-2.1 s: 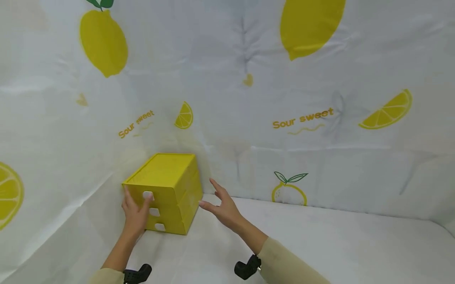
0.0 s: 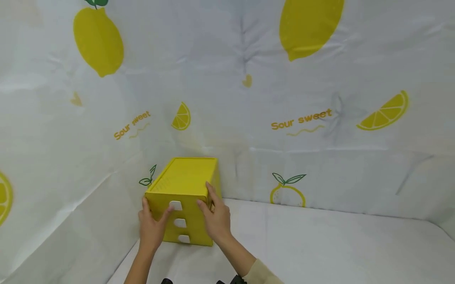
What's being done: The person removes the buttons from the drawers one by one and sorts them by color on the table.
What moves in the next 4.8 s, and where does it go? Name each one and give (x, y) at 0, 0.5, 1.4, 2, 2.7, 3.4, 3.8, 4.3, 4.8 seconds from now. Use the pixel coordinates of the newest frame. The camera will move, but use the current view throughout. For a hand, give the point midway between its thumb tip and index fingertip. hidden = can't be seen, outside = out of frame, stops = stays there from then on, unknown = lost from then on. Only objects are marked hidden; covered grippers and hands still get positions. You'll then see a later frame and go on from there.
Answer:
yellow three-drawer cabinet: (183, 200) (207, 201) (235, 203) (235, 202) (254, 203) (296, 203) (305, 203) stops
yellow drawer with white handle: (176, 204) (201, 205) (233, 207) (234, 207) (254, 209) (297, 208) (307, 206) stops
left hand: (162, 202) (187, 202) (217, 206) (223, 215) (240, 217) (271, 212) (282, 209) (279, 208) (272, 198)
right hand: (206, 191) (233, 194) (266, 209) (269, 214) (287, 216) (324, 219) (336, 218) (337, 216) (355, 188)

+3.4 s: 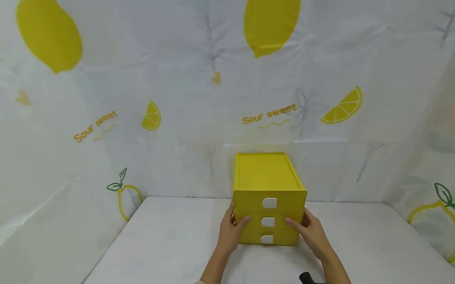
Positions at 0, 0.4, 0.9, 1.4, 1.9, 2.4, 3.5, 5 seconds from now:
yellow drawer with white handle: (269, 202) (279, 199) (276, 199) (275, 198) (275, 198) (276, 198) (279, 204) (285, 219)
left hand: (246, 208) (255, 203) (253, 203) (245, 193) (276, 201) (280, 198) (281, 211) (289, 243)
right hand: (295, 210) (306, 208) (306, 206) (320, 178) (313, 174) (313, 175) stops

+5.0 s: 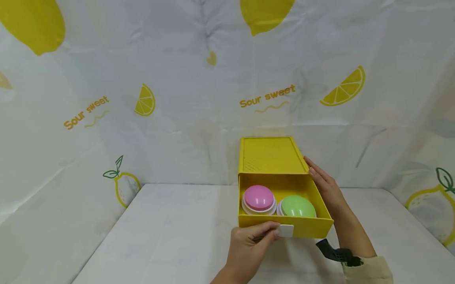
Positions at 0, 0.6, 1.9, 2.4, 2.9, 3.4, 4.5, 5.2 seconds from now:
pink button with white base: (259, 200) (259, 200) (263, 204) (261, 207) (262, 204) (261, 202) (214, 174) (210, 186)
left hand: (286, 231) (261, 195) (271, 198) (270, 206) (274, 199) (270, 202) (216, 172) (215, 182)

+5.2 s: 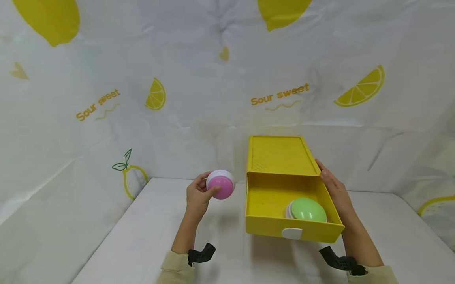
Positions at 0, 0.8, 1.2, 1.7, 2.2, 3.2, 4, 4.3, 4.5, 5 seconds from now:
pink button with white base: (220, 185) (225, 199) (224, 201) (221, 202) (221, 204) (225, 199) (232, 190) stops
left hand: (223, 180) (228, 193) (227, 192) (223, 195) (223, 196) (231, 197) (238, 188) stops

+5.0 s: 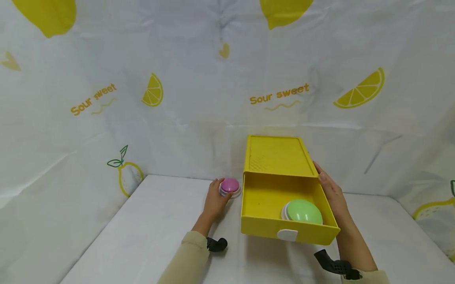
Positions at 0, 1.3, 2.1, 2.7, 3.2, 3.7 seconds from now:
left hand: (234, 186) (286, 185) (311, 203) (313, 209) stops

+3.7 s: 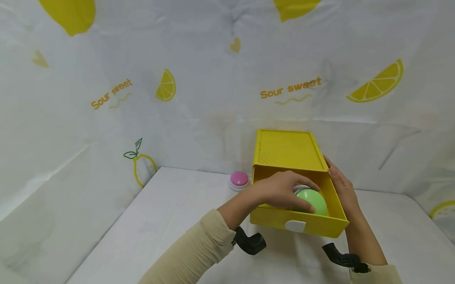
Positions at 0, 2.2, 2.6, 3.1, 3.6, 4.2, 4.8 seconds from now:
green button with white base: (309, 201) (226, 191) (231, 197) (233, 199) (234, 199) stops
left hand: (323, 202) (232, 185) (235, 190) (236, 193) (241, 196) (244, 195) (240, 188)

